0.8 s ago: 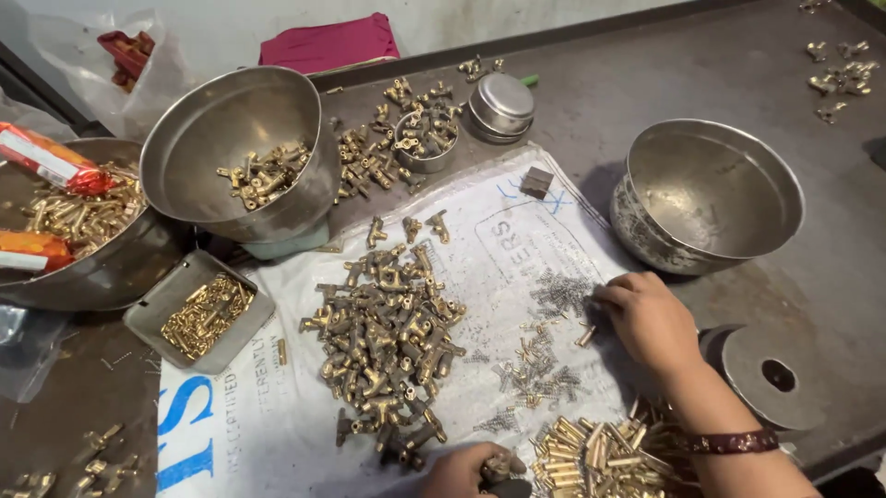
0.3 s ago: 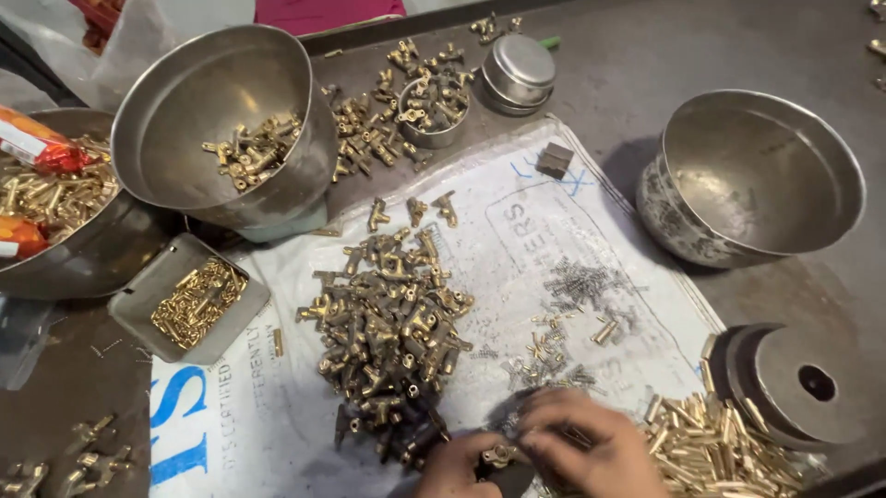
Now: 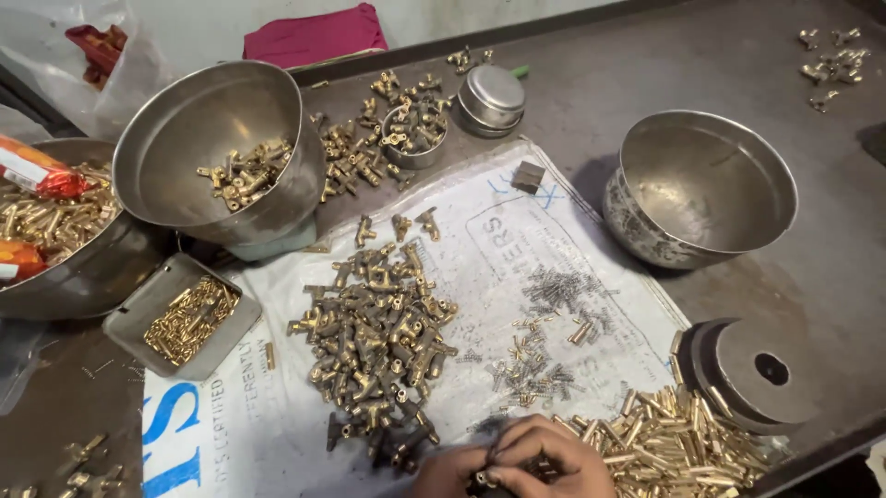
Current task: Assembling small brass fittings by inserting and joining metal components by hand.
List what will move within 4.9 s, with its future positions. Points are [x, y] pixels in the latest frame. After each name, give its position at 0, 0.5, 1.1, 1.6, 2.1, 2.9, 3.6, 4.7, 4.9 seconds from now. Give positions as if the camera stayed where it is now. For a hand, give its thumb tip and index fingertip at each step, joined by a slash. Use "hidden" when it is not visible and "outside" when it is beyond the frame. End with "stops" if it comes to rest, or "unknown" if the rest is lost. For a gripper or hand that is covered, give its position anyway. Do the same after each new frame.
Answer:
brass T-shaped fitting: [485, 479] [488, 445] [498, 441] [499, 441] [498, 444] [475, 491] [471, 445] [471, 289] [471, 289]
brass T-shaped fitting: hidden hidden hidden hidden hidden hidden hidden [472, 422] [484, 440]
left hand: [496, 487]/[511, 449] [493, 473]/[514, 449] [504, 471]/[525, 449] [497, 471]/[511, 452] [503, 467]/[511, 446] [499, 438]/[506, 472] [464, 397]/[486, 438] [496, 434]/[509, 415] [505, 462]/[514, 447]
right hand: [500, 472]/[506, 467] [589, 341]/[593, 318] [526, 432]/[520, 413] [512, 443]/[521, 419] [514, 438]/[521, 425] [524, 314]/[527, 300] [500, 445]/[499, 429] [517, 367]/[508, 351] [498, 347]/[487, 331]

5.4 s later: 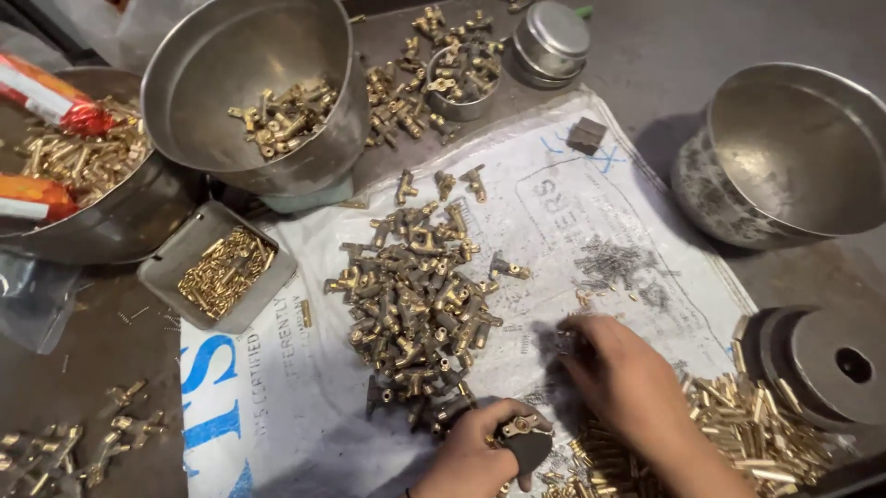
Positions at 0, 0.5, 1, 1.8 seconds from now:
brass T-shaped fitting: [521, 426] [515, 439] [528, 440] [530, 447]
left hand: [544, 446]/[548, 435] [540, 459]/[552, 446] [551, 460]/[557, 450] [543, 472]/[552, 456]
right hand: [564, 365]/[562, 332] [548, 452]/[547, 440] [738, 335]/[756, 317] [566, 429]/[559, 403]

